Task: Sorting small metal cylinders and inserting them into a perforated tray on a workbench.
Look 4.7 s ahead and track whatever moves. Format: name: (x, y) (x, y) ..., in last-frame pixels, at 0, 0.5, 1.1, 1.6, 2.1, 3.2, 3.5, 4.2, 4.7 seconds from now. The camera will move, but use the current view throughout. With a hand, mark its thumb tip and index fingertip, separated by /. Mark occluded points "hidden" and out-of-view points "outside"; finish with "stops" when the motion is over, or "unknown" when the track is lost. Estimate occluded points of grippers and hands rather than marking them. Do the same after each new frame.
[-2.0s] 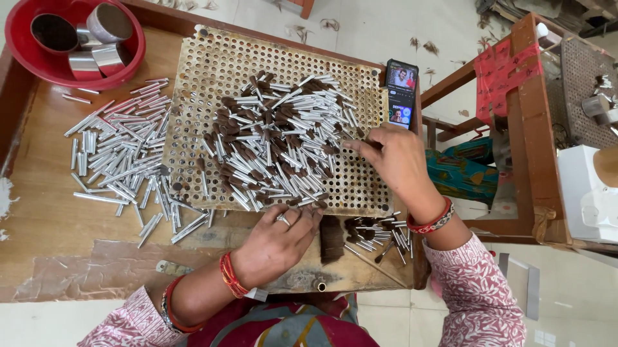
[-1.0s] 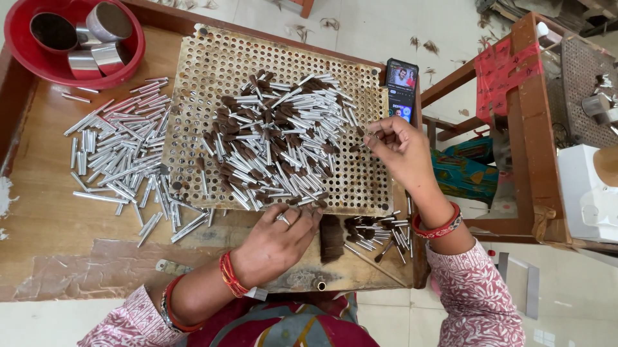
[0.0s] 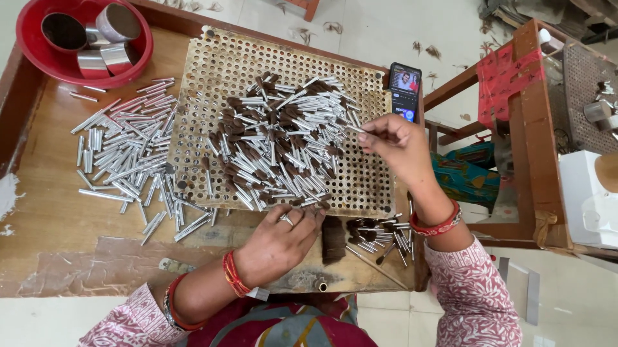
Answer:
silver ferrule with brown bristles: (352, 127) (369, 141) (358, 146) hidden hidden hidden hidden hidden hidden
silver ferrule with brown bristles: hidden hidden hidden (342, 150) (376, 155) hidden hidden hidden hidden
right hand: (363, 138)/(363, 132) (381, 139)/(381, 122) (363, 142)/(367, 144) (349, 155)/(351, 146) (387, 151)/(388, 142) (345, 147)/(348, 122) (379, 143)/(382, 135) (375, 147)/(378, 141) (347, 151)/(352, 144)

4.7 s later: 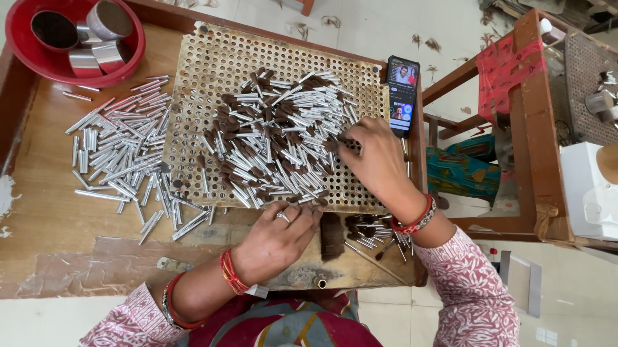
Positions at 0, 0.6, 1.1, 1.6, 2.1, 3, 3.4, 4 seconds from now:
silver ferrule with brown bristles: (340, 141) (360, 148) (359, 146) hidden hidden hidden hidden hidden
silver ferrule with brown bristles: hidden hidden hidden (337, 132) (357, 147) hidden hidden hidden
silver ferrule with brown bristles: hidden hidden hidden hidden hidden hidden (340, 155) (351, 192)
right hand: (344, 146)/(349, 138) (372, 143)/(373, 134) (363, 146)/(372, 143) (341, 135)/(344, 128) (369, 139)/(368, 131) (344, 146)/(356, 147) (344, 160)/(353, 156) (360, 189)/(358, 176)

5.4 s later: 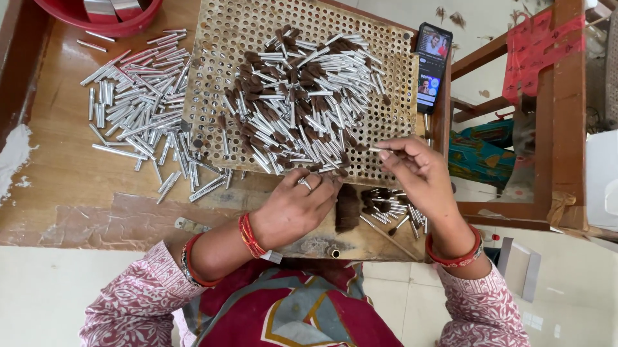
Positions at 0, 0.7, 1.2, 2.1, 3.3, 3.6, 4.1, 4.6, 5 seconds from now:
silver ferrule with brown bristles: hidden hidden hidden hidden hidden hidden hidden (376, 153) (363, 161)
right hand: (387, 158)/(382, 147) (368, 164)/(371, 151) (342, 151)/(353, 131) (374, 161)/(381, 147) (339, 173)/(333, 147) (384, 157)/(386, 149) (379, 136)/(381, 124) (388, 147)/(392, 137) (375, 156)/(383, 139)

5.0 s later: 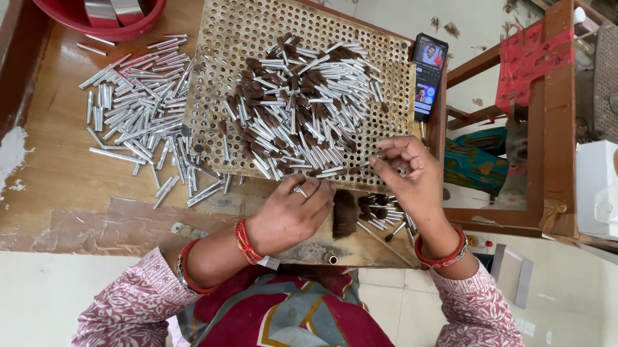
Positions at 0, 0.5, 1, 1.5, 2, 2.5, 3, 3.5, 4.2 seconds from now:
silver ferrule with brown bristles: hidden hidden hidden hidden hidden (348, 146) (364, 162) (361, 162) hidden
right hand: (373, 162)/(382, 145) (358, 170)/(376, 170) (362, 143)/(363, 112) (378, 159)/(389, 141) (364, 164)/(383, 167) (351, 154)/(354, 145) (380, 158)/(379, 146) (370, 159)/(375, 152) (371, 153)/(372, 144)

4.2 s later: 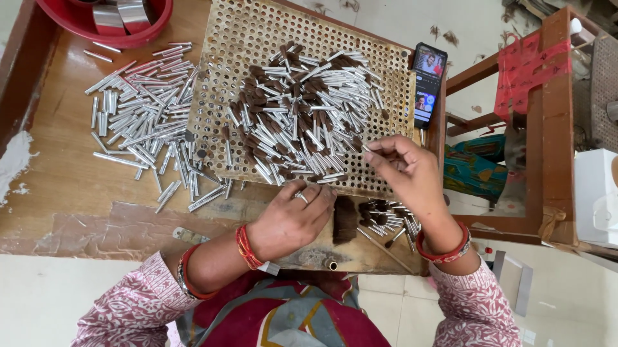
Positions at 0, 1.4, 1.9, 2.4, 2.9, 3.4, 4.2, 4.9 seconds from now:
silver ferrule with brown bristles: hidden (360, 148) (368, 150) (370, 160) hidden hidden hidden hidden
right hand: (371, 159)/(371, 151) (367, 154)/(370, 146) (379, 157)/(377, 146) (378, 157)/(381, 145) (351, 152)/(364, 147) (370, 148)/(378, 130) (368, 149)/(374, 143) (373, 142)/(376, 134)

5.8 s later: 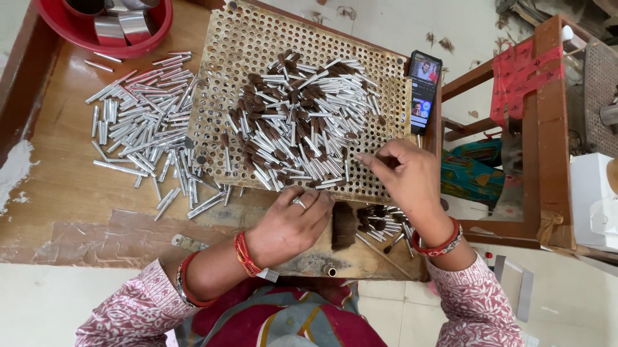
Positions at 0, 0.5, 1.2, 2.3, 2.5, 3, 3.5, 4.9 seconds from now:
silver ferrule with brown bristles: hidden (365, 137) (375, 146) hidden hidden hidden hidden hidden
silver ferrule with brown bristles: hidden hidden hidden (348, 135) (367, 140) (369, 148) (360, 150) hidden
right hand: (365, 156)/(379, 158) (370, 148)/(377, 141) (376, 149)/(382, 140) (359, 143)/(364, 132) (377, 149)/(381, 140) (383, 143)/(382, 137) (369, 144)/(374, 130) (372, 143)/(372, 126)

